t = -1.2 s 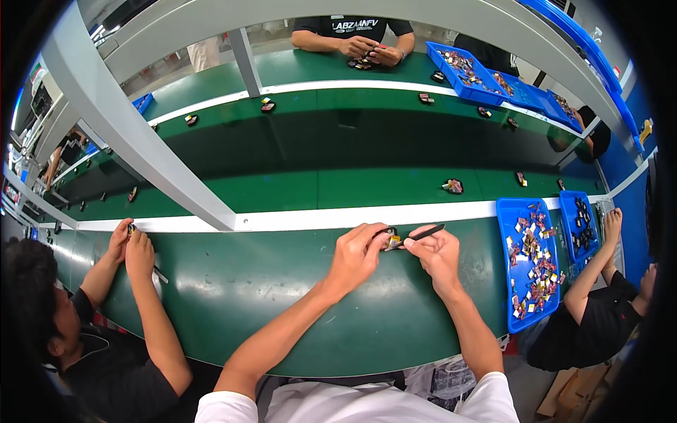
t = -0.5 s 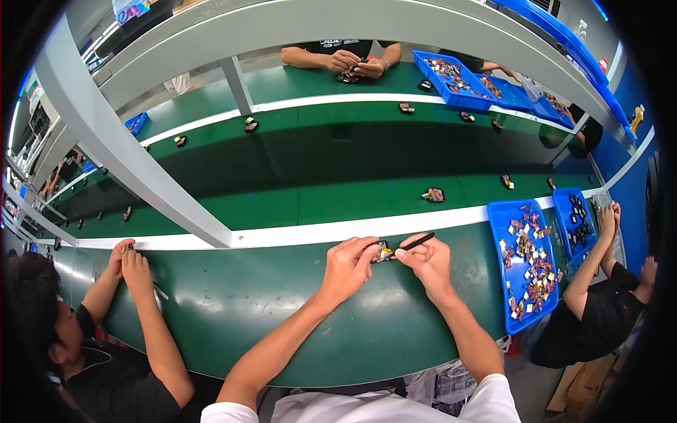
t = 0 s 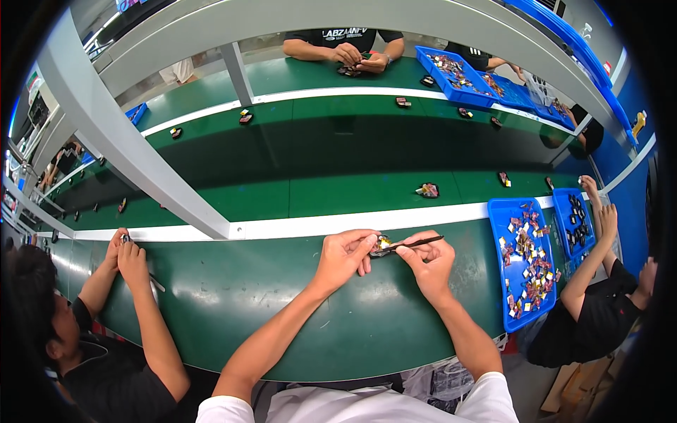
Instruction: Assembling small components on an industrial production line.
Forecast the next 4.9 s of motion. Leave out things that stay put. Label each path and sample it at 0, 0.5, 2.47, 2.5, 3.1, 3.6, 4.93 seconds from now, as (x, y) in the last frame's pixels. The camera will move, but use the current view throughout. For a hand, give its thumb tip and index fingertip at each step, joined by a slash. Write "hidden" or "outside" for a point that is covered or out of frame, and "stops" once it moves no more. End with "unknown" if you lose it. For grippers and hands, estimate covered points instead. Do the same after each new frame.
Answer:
small black electronic assembly: (381, 245) (381, 245) (378, 245) (378, 244) (319, 181) (287, 183) (287, 183)
black tweezers: (415, 244) (413, 251) (405, 266) (405, 266) (411, 238) (405, 230) (355, 272)
left hand: (373, 238)/(379, 236) (371, 238)/(379, 234) (375, 244)/(378, 236) (374, 244)/(378, 236) (321, 176)/(317, 174) (356, 239)/(353, 241) (436, 358)/(445, 349)
right hand: (399, 248)/(406, 241) (396, 253)/(403, 248) (390, 259)/(393, 259) (390, 259)/(393, 259) (398, 237)/(405, 233) (394, 231)/(401, 228) (344, 269)/(346, 267)

